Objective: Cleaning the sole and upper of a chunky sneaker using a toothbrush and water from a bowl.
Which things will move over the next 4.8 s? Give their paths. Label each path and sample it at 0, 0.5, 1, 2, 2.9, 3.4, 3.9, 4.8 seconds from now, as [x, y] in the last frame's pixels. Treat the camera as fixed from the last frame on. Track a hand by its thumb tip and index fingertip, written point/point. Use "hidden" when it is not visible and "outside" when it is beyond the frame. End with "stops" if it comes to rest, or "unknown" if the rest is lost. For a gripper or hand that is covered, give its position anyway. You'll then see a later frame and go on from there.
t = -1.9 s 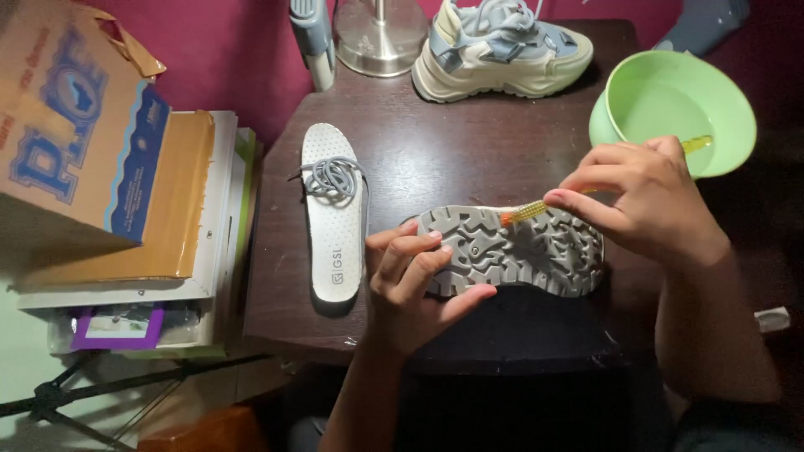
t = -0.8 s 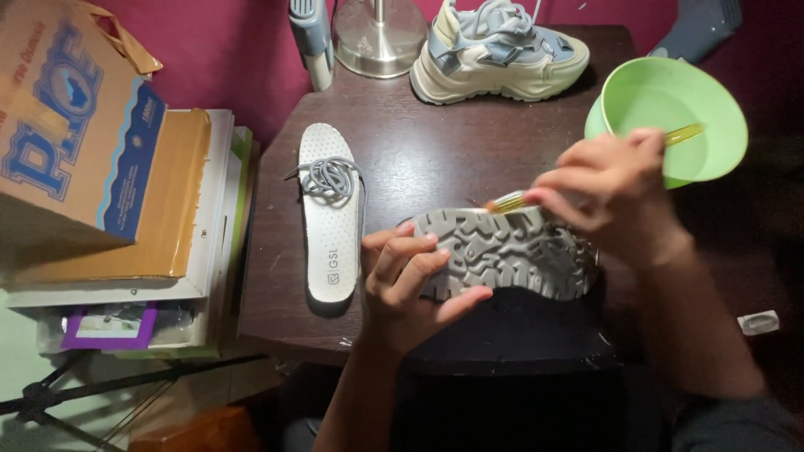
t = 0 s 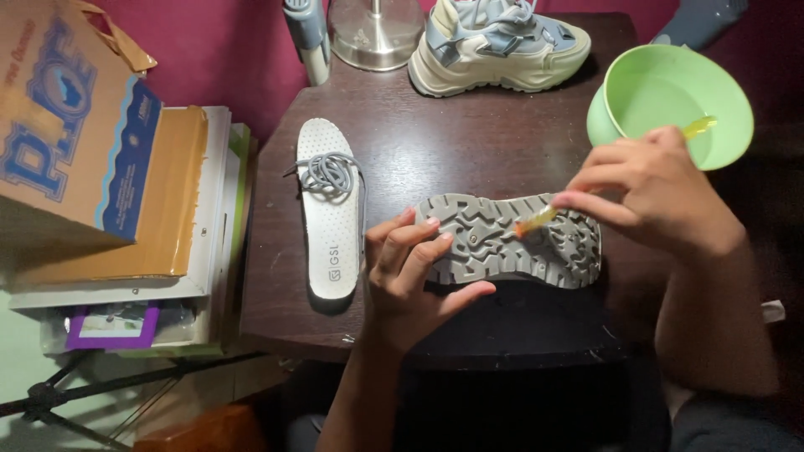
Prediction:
yellow toothbrush with orange tip: [616, 176] [569, 189] [596, 181] [580, 214] [569, 205] [541, 213] [573, 211] [563, 202]
left hand: [494, 287]/[450, 241] [489, 272]/[447, 236] [487, 270]/[448, 232] [482, 268]/[449, 230] [477, 266]/[446, 226] [476, 266]/[447, 228] [475, 268]/[450, 228] [472, 272]/[428, 220]
right hand: [561, 205]/[571, 206] [511, 206]/[521, 207] [551, 216]/[554, 214] [550, 201]/[533, 213] [551, 219]/[534, 198] [505, 215]/[493, 198] [535, 209]/[519, 201] [553, 208]/[521, 191]

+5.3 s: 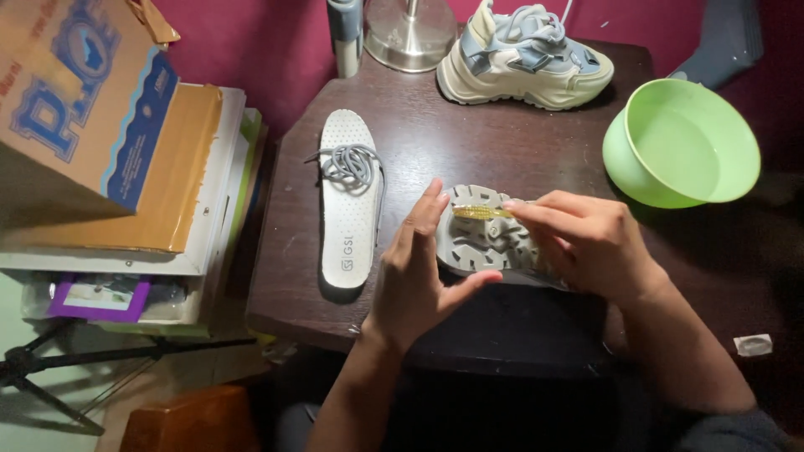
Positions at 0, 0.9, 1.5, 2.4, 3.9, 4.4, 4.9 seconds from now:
yellow toothbrush with orange tip: [553, 222] [559, 230] [530, 243] [560, 232] [494, 160] [514, 115] [498, 137]
left hand: [500, 277]/[446, 200] [500, 282]/[446, 202] [495, 273]/[444, 200] [499, 281]/[440, 198] [498, 272]/[430, 190] [502, 277]/[433, 194] [500, 281]/[435, 208]
right hand: [533, 222]/[511, 208] [530, 243]/[516, 229] [505, 247]/[489, 235] [531, 238]/[517, 230] [455, 230]/[486, 203] [455, 170]/[482, 158] [458, 204]/[482, 178]

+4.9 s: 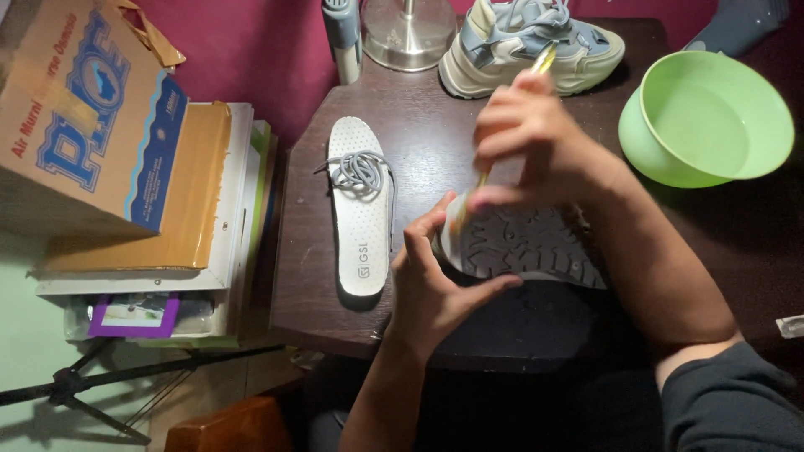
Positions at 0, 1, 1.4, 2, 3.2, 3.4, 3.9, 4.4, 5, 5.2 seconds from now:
yellow toothbrush with orange tip: [502, 138] [499, 93] [489, 139] [496, 114] [488, 167] [500, 130] [515, 127] [508, 110] [557, 127] [544, 178]
left hand: [516, 284]/[444, 215] [513, 286]/[440, 214] [513, 288]/[442, 218] [514, 289]/[434, 202] [510, 287]/[440, 202] [498, 262]/[434, 195] [502, 276]/[441, 198] [500, 272]/[437, 199] [498, 271]/[440, 201] [501, 269]/[442, 205]
right hand: [466, 210]/[490, 180] [483, 173]/[483, 147] [481, 239]/[485, 201] [467, 226]/[483, 174] [463, 298]/[465, 237] [470, 191]/[454, 176] [471, 223]/[488, 181] [467, 177]/[494, 154] [496, 188]/[533, 167] [500, 264]/[536, 225]

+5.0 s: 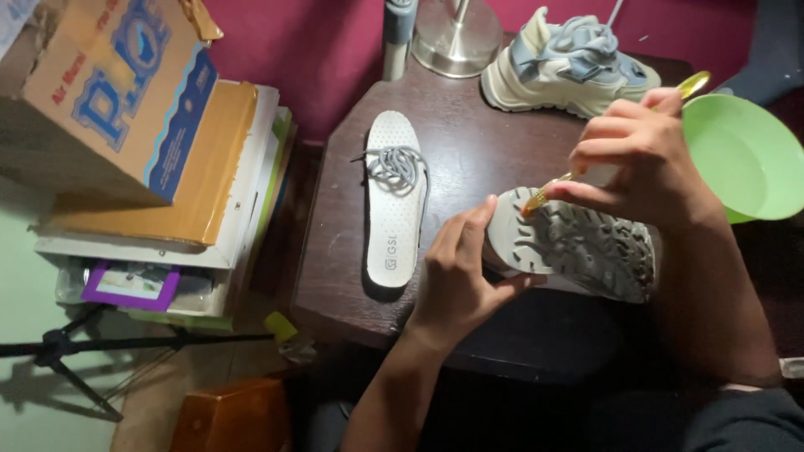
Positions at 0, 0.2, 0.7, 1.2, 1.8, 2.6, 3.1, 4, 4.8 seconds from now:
chunky sneaker with gray treaded sole: [570, 245] [574, 248] [583, 251] [589, 256] [590, 259] [584, 261] [591, 261] [595, 256] [588, 255]
yellow toothbrush with orange tip: [613, 144] [598, 191] [617, 155] [588, 186] [629, 144] [584, 203] [634, 170] [709, 235] [642, 247]
left hand: [539, 276]/[492, 201] [543, 274]/[494, 204] [543, 281]/[495, 204] [566, 305]/[510, 205] [564, 301]/[518, 206] [567, 300]/[521, 211] [564, 304]/[520, 209] stops
right hand: [543, 196]/[582, 180] [544, 268]/[581, 236] [536, 220]/[591, 196] [547, 279]/[570, 239] [548, 230]/[595, 191] [532, 284]/[549, 250] [550, 230]/[593, 202] [614, 264]/[648, 257] [570, 274]/[593, 272]

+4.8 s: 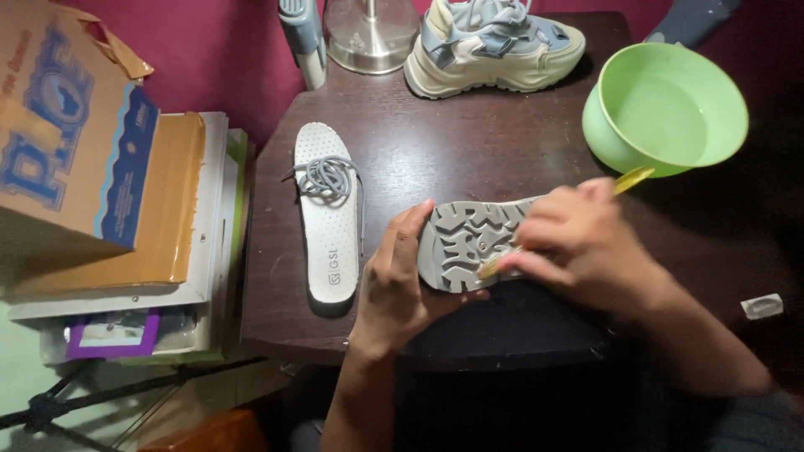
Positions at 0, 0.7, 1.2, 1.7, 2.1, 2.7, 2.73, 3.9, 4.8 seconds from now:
yellow toothbrush with orange tip: [565, 222] [572, 221] [605, 192] [568, 222] [607, 189] [584, 203] [596, 192] [570, 185] [577, 184]
right hand: [500, 261]/[524, 254] [501, 274]/[531, 258] [538, 242]/[562, 229] [506, 287]/[532, 261] [525, 234]/[549, 221] [516, 253]/[541, 235] [519, 244]/[542, 229] [508, 198]/[522, 196] [511, 203]/[522, 198]

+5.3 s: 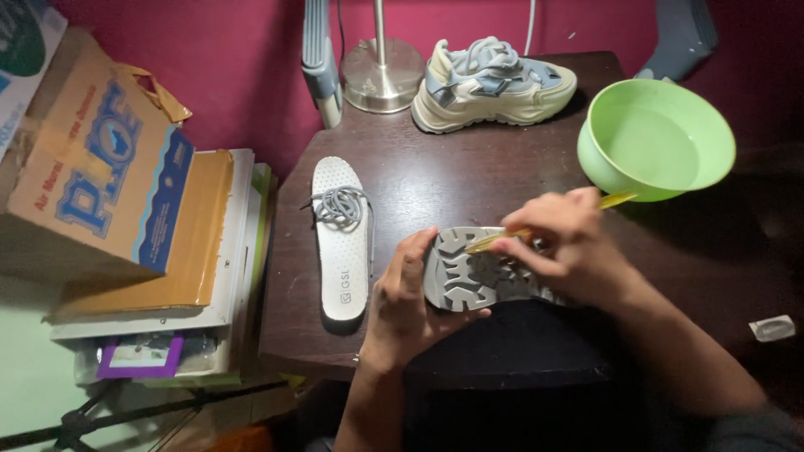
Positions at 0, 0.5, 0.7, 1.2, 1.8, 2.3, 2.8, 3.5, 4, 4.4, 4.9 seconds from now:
yellow toothbrush with orange tip: [550, 222] [570, 221] [577, 212] [531, 213] [672, 262] [602, 243] [595, 220] [559, 208] [611, 208] [618, 211] [613, 203]
right hand: [494, 246]/[504, 240] [511, 252]/[522, 247] [512, 238]/[522, 233] [470, 234]/[483, 235] [607, 253]/[615, 258] [537, 243]/[545, 243] [515, 231]/[531, 238] [489, 242]/[536, 249] [540, 240]/[590, 250] [551, 237]/[578, 248] [534, 244]/[557, 233]

